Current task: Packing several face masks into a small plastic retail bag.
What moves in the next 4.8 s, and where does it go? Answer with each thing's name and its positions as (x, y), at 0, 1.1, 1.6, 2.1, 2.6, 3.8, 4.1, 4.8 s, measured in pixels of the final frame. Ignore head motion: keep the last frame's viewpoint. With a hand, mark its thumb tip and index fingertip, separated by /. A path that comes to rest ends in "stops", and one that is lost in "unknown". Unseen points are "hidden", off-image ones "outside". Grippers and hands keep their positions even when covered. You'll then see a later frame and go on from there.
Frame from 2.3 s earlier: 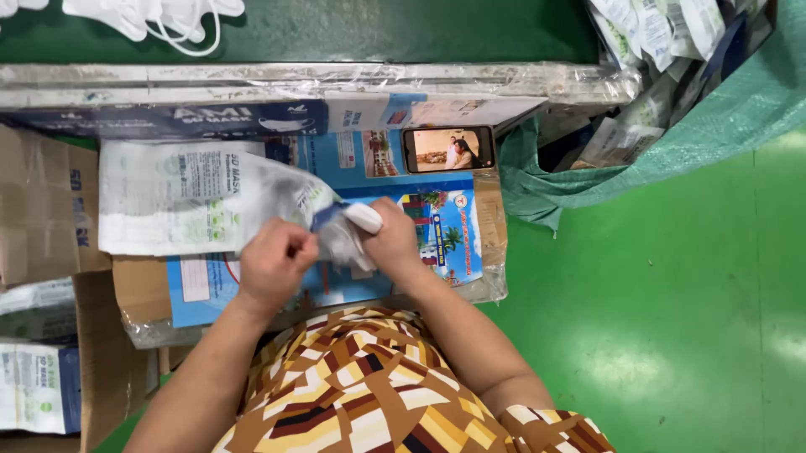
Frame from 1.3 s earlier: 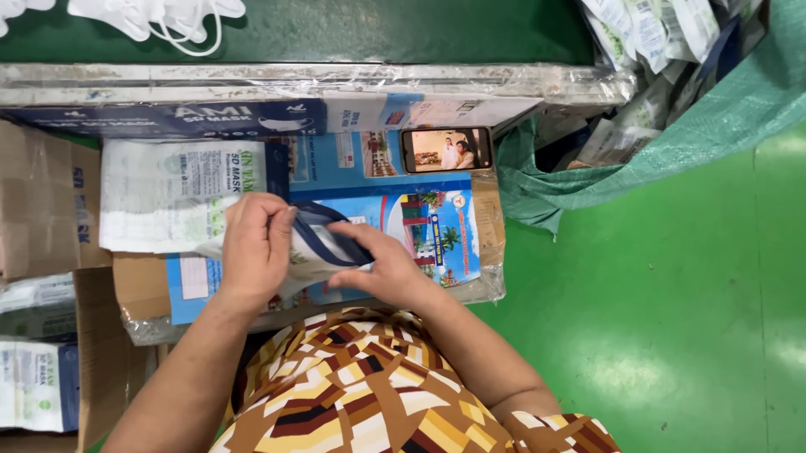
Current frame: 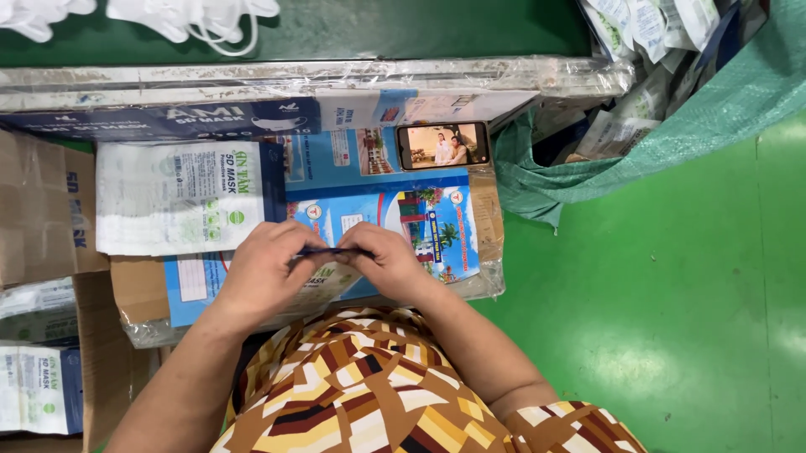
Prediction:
white and blue plastic mask bag: (325, 274) (328, 274) (414, 158) (681, 39) stops
bunch of white face masks: (195, 16) (195, 16) (195, 16) outside (344, 201) (343, 245) (357, 254) (339, 223)
left hand: (317, 260)/(320, 248) (317, 263)/(320, 246) (294, 185)/(277, 144) outside (306, 239)/(317, 209) (334, 260)/(340, 202) (280, 214)/(279, 178) (273, 199)/(264, 193)
right hand: (345, 261)/(343, 256) (343, 262)/(352, 255) (469, 200)/(460, 184) (375, 235)/(376, 224) (361, 218)/(366, 183) (339, 259)/(344, 213) (379, 259)/(366, 240) (376, 242)/(355, 212)

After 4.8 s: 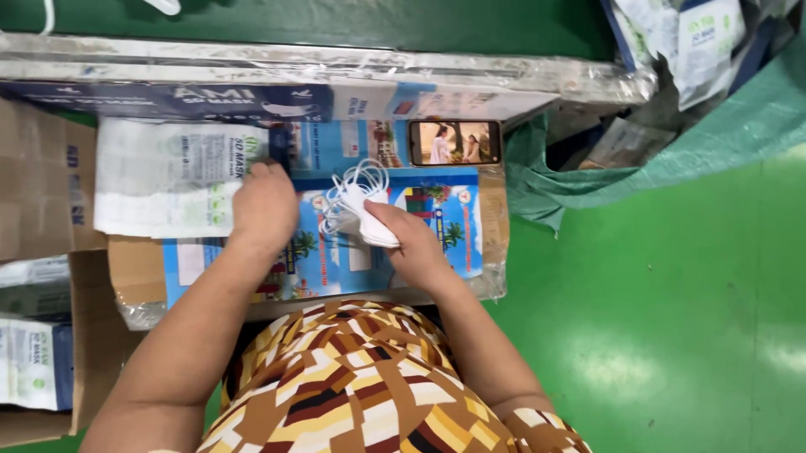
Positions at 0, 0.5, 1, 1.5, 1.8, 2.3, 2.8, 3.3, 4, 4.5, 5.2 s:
white and blue plastic mask bag: (189, 179) (274, 173) (280, 206) (324, 263) (337, 252) (341, 257) (706, 54) stops
bunch of white face masks: (365, 216) (330, 222) (356, 217) hidden hidden hidden hidden hidden hidden hidden hidden
bunch of white face masks: (160, 5) (160, 5) (160, 5) (160, 5) (160, 5) (160, 5) outside (382, 158) (350, 220) (359, 218) (370, 245)
left hand: (283, 187)/(275, 180) (321, 225)/(315, 211) (322, 207)/(317, 190) (349, 225)/(347, 218) (330, 215)/(326, 204) (330, 221)/(333, 212) (344, 9)/outside (350, 190)/(355, 150) (328, 240)/(344, 174) (339, 246)/(354, 172) (292, 202)/(298, 166)
right hand: (386, 237)/(369, 205) (340, 236)/(347, 196) (346, 241)/(341, 223) (354, 267)/(346, 260) (354, 242)/(357, 226) (362, 240)/(370, 236) (458, 196)/(446, 192) (399, 191)/(411, 147) (356, 233)/(376, 176) (348, 248)/(366, 190) (386, 245)/(375, 227)

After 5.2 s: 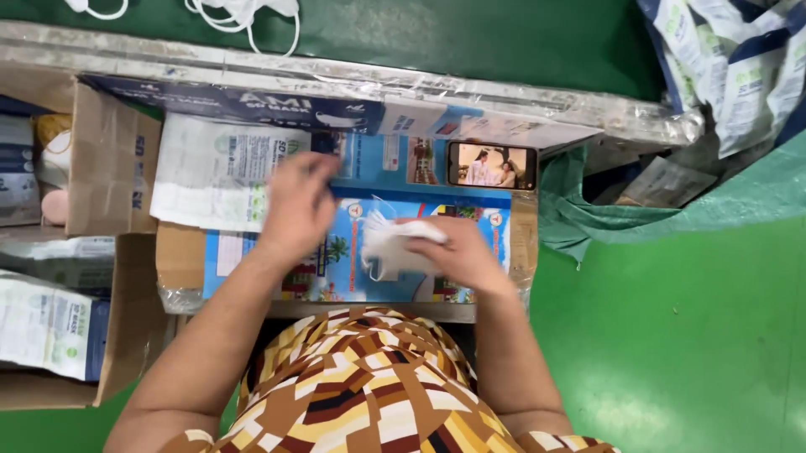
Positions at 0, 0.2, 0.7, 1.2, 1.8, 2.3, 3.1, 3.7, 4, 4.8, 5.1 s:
white and blue plastic mask bag: (233, 174) (244, 172) (269, 181) (316, 202) (333, 263) (357, 265) hidden hidden hidden hidden hidden
bunch of white face masks: (401, 245) (560, 295) (374, 242) (382, 210) hidden hidden hidden hidden hidden hidden hidden
bunch of white face masks: (246, 11) (246, 11) (246, 11) (246, 11) (246, 11) (246, 11) outside (389, 208) (394, 203) (387, 221) (459, 281)
left hand: (327, 198)/(337, 164) (324, 205)/(314, 177) (321, 180)/(307, 184) (360, 217)/(349, 216) (379, 234)/(374, 225) (372, 240)/(368, 231) outside (351, 222)/(337, 140) (371, 238)/(381, 165) (368, 243)/(398, 187) (332, 204)/(338, 176)
right hand: (412, 248)/(403, 229) (464, 246)/(445, 230) (385, 256)/(389, 240) (367, 236)/(362, 219) (367, 277)/(358, 267) (379, 240)/(378, 234) (479, 206)/(473, 193) (401, 227)/(427, 183) (390, 228)/(413, 189) (367, 245)/(384, 205) (435, 244)/(429, 235)

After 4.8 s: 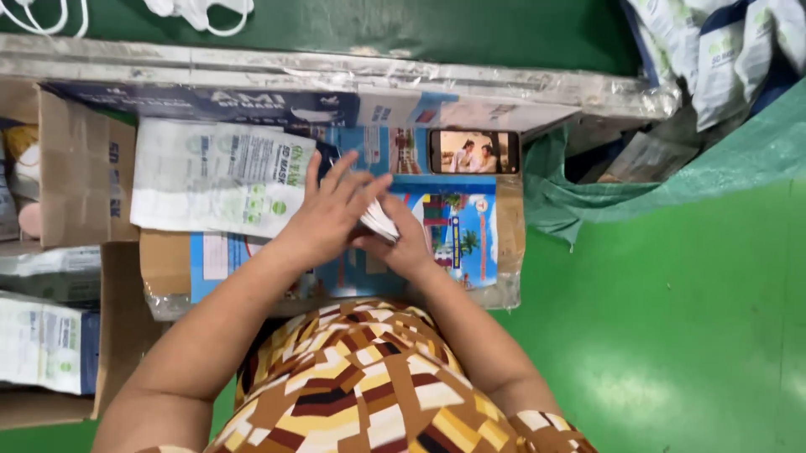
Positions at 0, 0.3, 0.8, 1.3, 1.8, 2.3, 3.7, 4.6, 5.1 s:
white and blue plastic mask bag: (258, 180) (258, 180) (258, 180) (267, 187) (314, 185) (338, 239) (728, 95) hidden hidden
white and blue plastic mask bag: hidden hidden hidden hidden (370, 171) (370, 171) (369, 193) (382, 181) (227, 184)
bunch of white face masks: (377, 220) (452, 277) (390, 209) (379, 215) (381, 207) (356, 218) hidden hidden hidden
left hand: (361, 243)/(387, 186) (323, 206)/(328, 178) (317, 207)/(312, 176) (311, 192)/(305, 181) (336, 227)/(321, 223) (332, 205)/(318, 182) (370, 214)/(346, 175) (365, 214)/(373, 187) (227, 219)/(203, 186)
right hand: (360, 246)/(375, 205) (428, 241)/(422, 233) (407, 226)/(400, 196) (396, 228)/(386, 204) (366, 209)/(374, 194) (352, 251)/(351, 229) (560, 192)/(553, 176) (398, 237)/(404, 217) (396, 242)/(402, 223)

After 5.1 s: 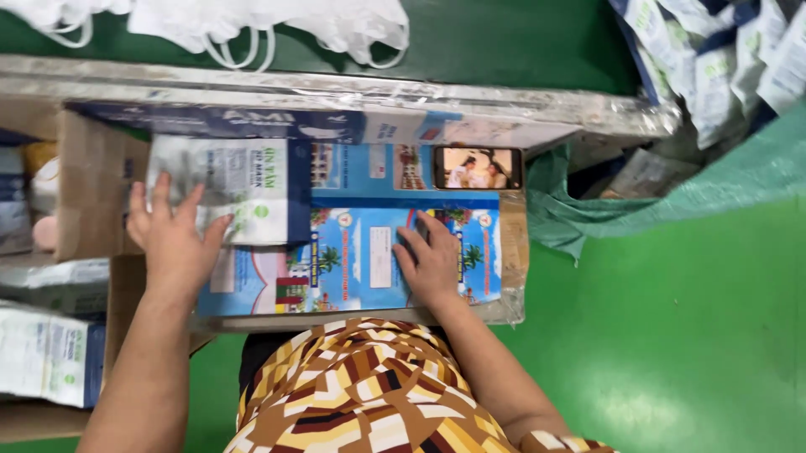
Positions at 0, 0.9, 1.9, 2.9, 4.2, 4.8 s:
bunch of white face masks: (346, 25) (363, 18) (369, 222) (372, 235) (354, 221) (358, 213)
left hand: (228, 226)/(206, 193) (337, 27)/outside (355, 246)/(359, 195) (359, 267)/(370, 196) (341, 221)/(351, 211) (321, 216)/(330, 210)
right hand: (396, 249)/(402, 230) (407, 240)/(418, 215) (366, 260)/(401, 195) (371, 255)/(378, 218) (399, 243)/(381, 232) (430, 221)/(419, 221)

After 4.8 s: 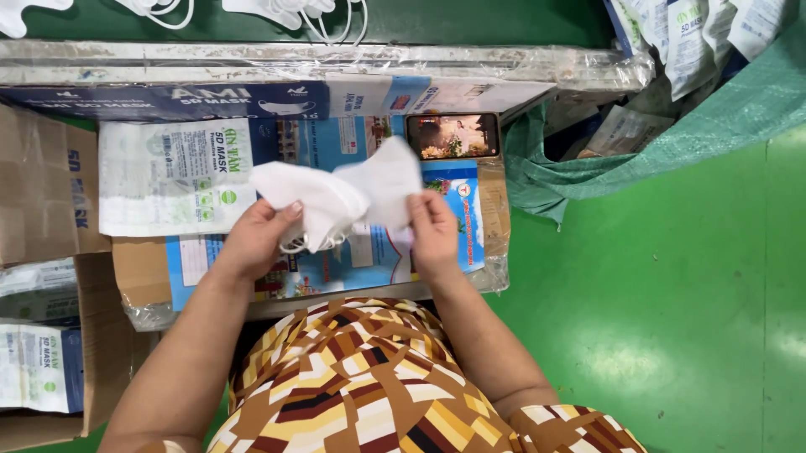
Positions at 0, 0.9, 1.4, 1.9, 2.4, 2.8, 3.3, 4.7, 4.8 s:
white and blue plastic mask bag: (186, 176) (186, 176) (186, 176) (215, 173) (276, 212) (299, 248) (312, 267) (334, 265) (334, 265)
white and blue plastic mask bag: hidden hidden hidden hidden (263, 244) (343, 195) stops
bunch of white face masks: (334, 199) (356, 227) (372, 214) (314, 270) (352, 208) (334, 223) hidden hidden hidden
left hand: (298, 205)/(307, 199) (335, 247)/(358, 208) (274, 189)/(262, 168) (278, 182)/(266, 185) (324, 228)/(315, 228) (301, 203)/(294, 188) (336, 223)/(329, 220) (344, 234)/(342, 225) (346, 235)/(345, 224)
right hand: (410, 202)/(399, 203) (353, 254)/(351, 224) (390, 235)/(368, 207) (339, 273)/(329, 243) (339, 216)/(342, 197) (333, 251)/(326, 231) (344, 269)/(341, 263) (346, 238)/(341, 226) (346, 239)/(340, 226)

